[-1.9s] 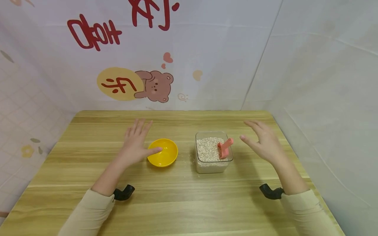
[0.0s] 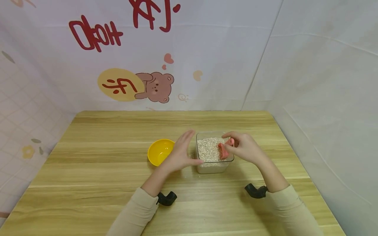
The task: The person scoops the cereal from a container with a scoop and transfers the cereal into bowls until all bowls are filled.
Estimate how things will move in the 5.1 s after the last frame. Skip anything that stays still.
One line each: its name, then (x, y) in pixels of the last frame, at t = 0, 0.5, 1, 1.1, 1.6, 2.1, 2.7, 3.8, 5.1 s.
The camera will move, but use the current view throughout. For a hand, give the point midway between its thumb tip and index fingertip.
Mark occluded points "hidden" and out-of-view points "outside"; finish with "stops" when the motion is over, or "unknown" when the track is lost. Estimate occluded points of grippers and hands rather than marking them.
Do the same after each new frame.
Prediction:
right hand: (225, 143) (226, 145) (226, 148) (227, 148) (230, 150) (230, 150) (230, 150) (229, 148) (229, 145)

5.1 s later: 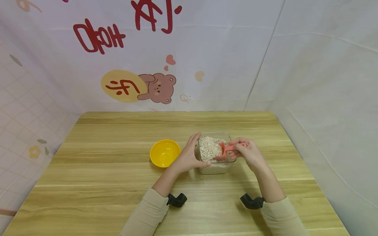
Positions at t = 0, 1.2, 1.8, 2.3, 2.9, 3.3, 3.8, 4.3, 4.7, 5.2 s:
pink plastic scoop: (227, 148) (228, 149) (228, 147) (228, 146) (229, 145) (229, 144) (228, 144) (228, 143) (226, 142) (220, 141)
right hand: (231, 146) (235, 148) (236, 145) (237, 145) (239, 144) (239, 144) (240, 143) (239, 143) (236, 141) (231, 141)

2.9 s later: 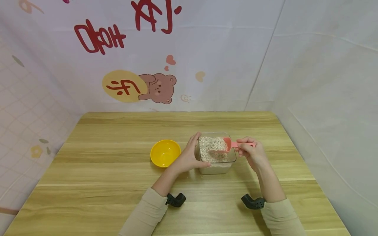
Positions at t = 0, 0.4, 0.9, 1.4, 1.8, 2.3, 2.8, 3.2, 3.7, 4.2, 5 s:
pink plastic scoop: (229, 145) (229, 145) (228, 144) (228, 143) (225, 142) (219, 141) (211, 141) (204, 141) (197, 142) (190, 142) (183, 142)
right hand: (238, 144) (239, 144) (240, 144) (239, 143) (236, 142) (230, 141) (222, 141) (215, 140) (207, 140) (200, 139) (191, 139)

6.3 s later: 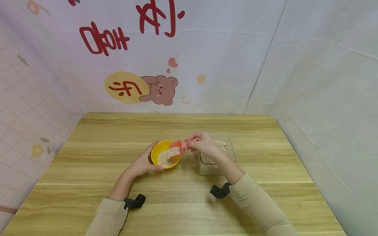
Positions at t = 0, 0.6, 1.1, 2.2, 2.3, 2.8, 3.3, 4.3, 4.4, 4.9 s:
pink plastic scoop: (180, 147) (179, 147) (181, 146) (184, 146) (184, 145) (189, 143) (198, 141) (216, 140) (218, 140) (225, 142)
right hand: (185, 144) (183, 145) (185, 145) (190, 144) (191, 143) (197, 142) (207, 140) (227, 139) (228, 139) (235, 142)

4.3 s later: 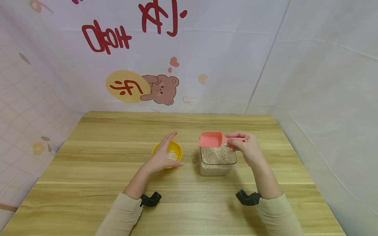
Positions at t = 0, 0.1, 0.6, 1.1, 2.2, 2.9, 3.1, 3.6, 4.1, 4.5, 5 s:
pink plastic scoop: (217, 140) (218, 140) (226, 143) (230, 145) (230, 148) (227, 149) (224, 149) (219, 147) (220, 147) stops
left hand: (180, 148) (182, 148) (192, 148) (199, 149) (206, 150) stops
right hand: (227, 139) (229, 140) (235, 142) (240, 145) (239, 148) (234, 148) (230, 149) (222, 147) (224, 146) (226, 145) (228, 145)

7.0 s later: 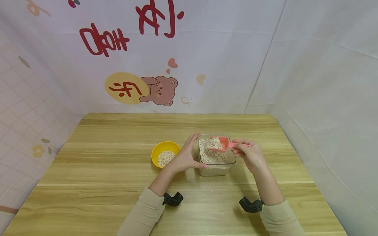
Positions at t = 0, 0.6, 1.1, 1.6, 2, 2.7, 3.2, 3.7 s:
pink plastic scoop: (225, 144) (225, 144) (223, 143) (217, 143) (212, 143) (201, 144) (195, 144) (190, 144)
left hand: (204, 149) (202, 149) (198, 149) (191, 149) (184, 150) (170, 152) (165, 152) (161, 153)
right hand: (234, 144) (233, 143) (232, 143) (226, 143) (220, 143) (210, 143) (204, 142) (199, 140)

